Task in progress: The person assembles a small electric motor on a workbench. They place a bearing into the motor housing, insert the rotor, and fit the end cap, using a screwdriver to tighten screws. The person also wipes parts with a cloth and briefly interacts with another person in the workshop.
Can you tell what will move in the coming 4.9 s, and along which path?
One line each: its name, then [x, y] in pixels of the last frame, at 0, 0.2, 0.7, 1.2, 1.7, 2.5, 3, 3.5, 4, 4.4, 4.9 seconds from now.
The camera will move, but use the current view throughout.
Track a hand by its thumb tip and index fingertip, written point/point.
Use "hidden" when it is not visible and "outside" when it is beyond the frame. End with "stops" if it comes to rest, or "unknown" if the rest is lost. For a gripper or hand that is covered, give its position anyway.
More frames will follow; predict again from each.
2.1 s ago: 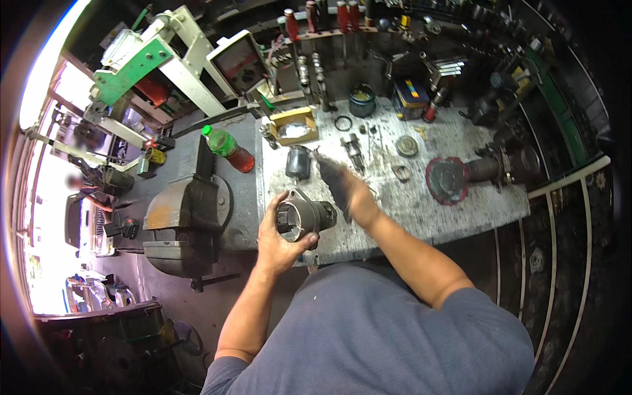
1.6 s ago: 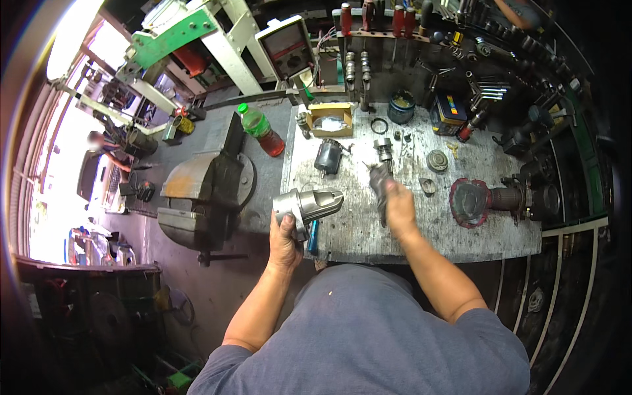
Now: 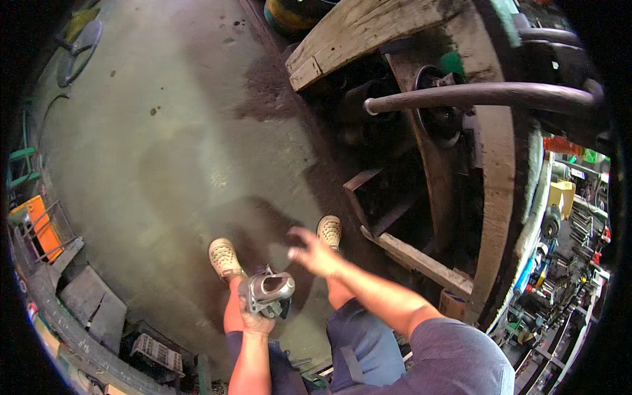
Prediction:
silver starter motor housing: [267, 291] [267, 280] [270, 275] [270, 276] [267, 275] [269, 272] [270, 270] [263, 261] [240, 255] [245, 259] [234, 251]
dirty gray rag: [281, 308] [281, 297] [286, 293] [283, 295] [281, 294] [284, 290] [282, 288] [267, 285] [253, 277] [260, 274] [246, 271]
short rusty metal tube: hidden [352, 135] [352, 135] [352, 133] [315, 180] [383, 148] hidden hidden hidden hidden hidden
large dark pipe section: [363, 104] [363, 104] [363, 104] [363, 104] [363, 104] [363, 104] [355, 113] [360, 138] stops
left hand: [236, 299]/[261, 274] [237, 287]/[259, 268] [244, 280]/[261, 267] [247, 282]/[259, 271] [248, 280]/[258, 268] [249, 279]/[259, 268] [252, 279]/[263, 266] [248, 269]/[251, 257] [225, 272]/[229, 258] [226, 274]/[240, 260] [219, 269]/[226, 251]
right hand: [291, 254]/[292, 235] [321, 154]/[330, 142] [327, 175]/[332, 166] [350, 137]/[360, 133] [315, 191]/[323, 185] [379, 146]/[390, 142] [358, 125]/[368, 117] [365, 142]/[384, 132] [376, 93]/[378, 86] [382, 75]/[382, 68] [389, 87]/[394, 92]

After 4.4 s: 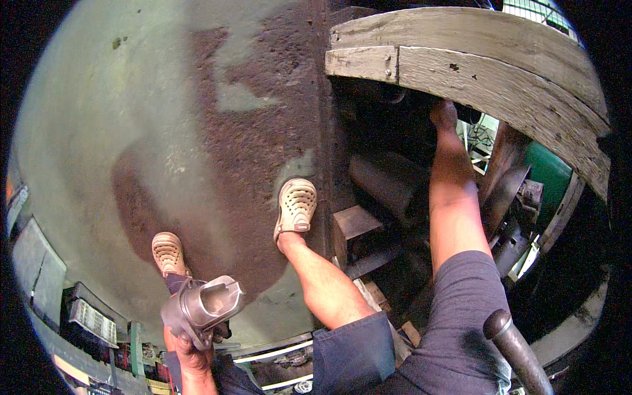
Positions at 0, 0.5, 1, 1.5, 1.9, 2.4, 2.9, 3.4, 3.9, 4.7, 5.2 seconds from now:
silver starter motor housing: [202, 308] [189, 296] [144, 385] hidden outside outside outside outside outside outside outside
dirty gray rag: [221, 332] [202, 324] outside hidden outside outside outside outside outside [514, 379] outside
gray steel cylindrical sleeve: hidden [448, 120] [323, 394] [467, 387] [464, 393] stops
left hand: [181, 336]/[195, 299] [171, 323]/[178, 283] outside/[124, 366] unknown
right hand: [433, 101]/[436, 93] [441, 127]/[443, 134] outside [457, 390]/[456, 388] outside outside outside outside outside outside outside/[475, 385]

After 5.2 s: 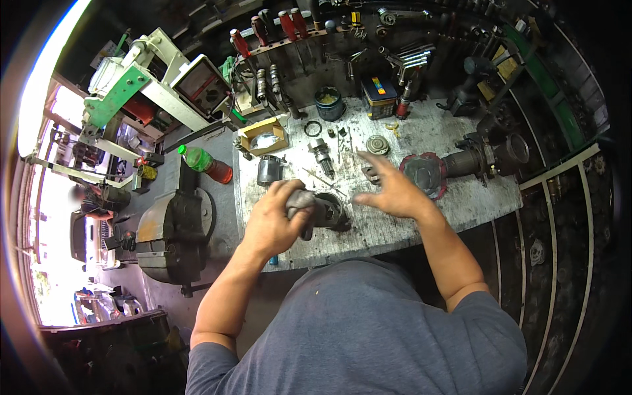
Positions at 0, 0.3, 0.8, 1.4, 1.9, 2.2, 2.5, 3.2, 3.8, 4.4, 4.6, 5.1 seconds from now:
silver starter motor housing: [322, 210] [335, 206] [327, 216] stops
dirty gray rag: [300, 203] [304, 204] [308, 204] [278, 258] [264, 226] [270, 220] [263, 231] stops
yellowish fork lever: [393, 128] [393, 128] [393, 128] [393, 128] [393, 128] [397, 130] hidden hidden [386, 120] [401, 138] [387, 139] [410, 175]
left hand: [306, 210]/[299, 186] [337, 209]/[327, 188] [313, 210]/[309, 193] [277, 234]/[284, 246] [263, 227]/[249, 223] [277, 220]/[260, 206] [269, 252]/[255, 243] [245, 275]/[236, 266] [280, 230]/[274, 218] [282, 219]/[276, 205] [291, 196]/[281, 183] [326, 144]/[304, 149]
right hand: [355, 201]/[361, 154] [381, 215]/[382, 175] [388, 226]/[383, 194] [379, 202]/[378, 179] [404, 146]/[410, 142] [403, 136]/[409, 135] [357, 138]/[354, 128] [337, 95]/[339, 94] [399, 138]/[402, 124] [409, 152]/[416, 136] [402, 155]/[405, 144] [416, 191]/[419, 182]

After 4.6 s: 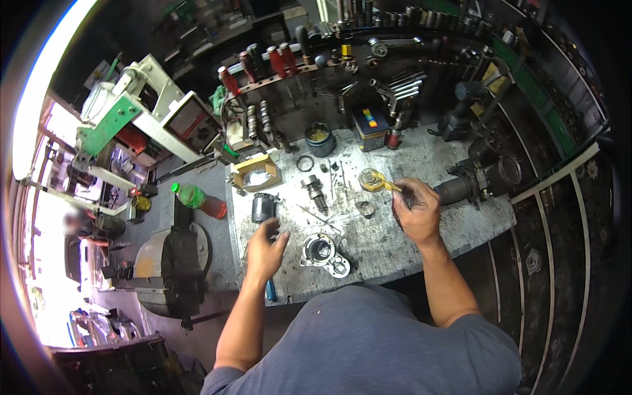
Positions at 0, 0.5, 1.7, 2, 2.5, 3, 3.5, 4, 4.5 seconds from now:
yellowish fork lever: [379, 183] [402, 215] [303, 263] [325, 258] [337, 265] hidden hidden hidden hidden
starter drive shaft with gear: [315, 193] [313, 193] [289, 243] [303, 249] [317, 253] [318, 249] [319, 247] [322, 247] [323, 252]
left hand: [286, 234]/[275, 221] [318, 176]/[296, 181] [278, 256]/[288, 212] [303, 266]/[308, 224] [313, 271]/[331, 242] [312, 265]/[332, 239] [317, 265]/[332, 228] [311, 268]/[315, 228] [322, 267]/[321, 237]
right hand: [395, 193]/[397, 182] [409, 225]/[411, 216] [323, 258]/[319, 247] [329, 260]/[332, 247] [338, 267]/[344, 258] [331, 271]/[347, 246] [336, 250]/[344, 238] [333, 247]/[346, 251] [330, 252]/[343, 256]

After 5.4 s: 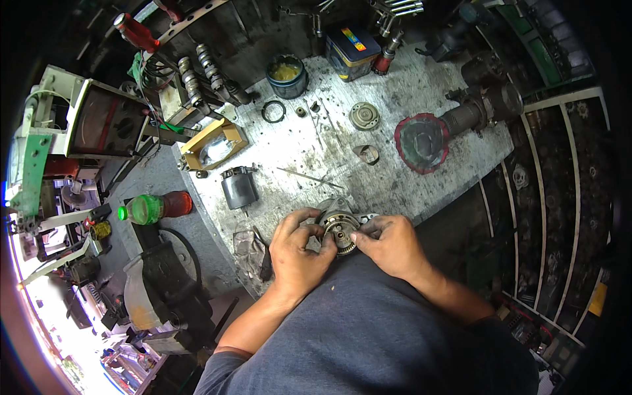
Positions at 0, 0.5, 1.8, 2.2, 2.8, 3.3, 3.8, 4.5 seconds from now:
left hand: [325, 237]/[320, 234] [326, 234]/[321, 231] [342, 252]/[326, 206] [341, 254]/[316, 206] [326, 241]/[315, 211] [335, 251]/[321, 213] [338, 249]/[336, 214] [340, 253]/[327, 210]
right hand: [353, 235]/[362, 235] [352, 232]/[361, 230] [366, 221]/[366, 215] [365, 219]/[362, 214] [365, 217]/[362, 216] [365, 215]/[361, 214] [363, 215]/[357, 215] [362, 216]/[356, 218]

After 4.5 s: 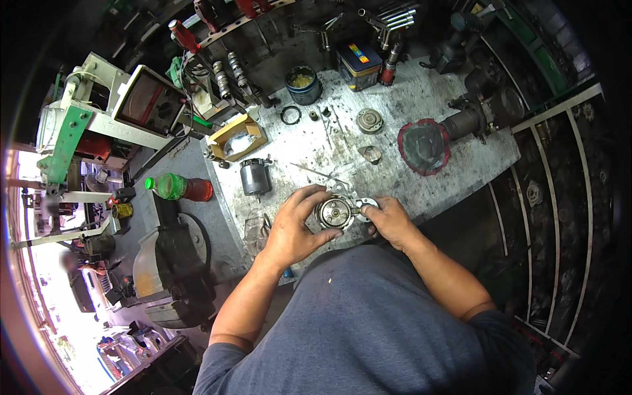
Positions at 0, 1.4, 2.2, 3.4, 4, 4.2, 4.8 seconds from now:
silver starter motor housing: [339, 212] [379, 250] [399, 252] [386, 258] [391, 245] [397, 241] [374, 250]
starter drive shaft with gear: [334, 212] [406, 249] [435, 251] [395, 252] [371, 244] [369, 237] [381, 249]
left hand: [337, 236]/[327, 192] [357, 273]/[344, 222] [374, 276]/[363, 224] [363, 268]/[368, 257] [348, 260]/[344, 233] [348, 270]/[336, 215] [343, 243]/[355, 220]
right hand: [363, 208]/[358, 212] [413, 240]/[390, 236] [430, 244]/[419, 245] [417, 253]/[399, 256] [430, 234]/[405, 231] [443, 229]/[413, 218] [401, 248]/[384, 236]

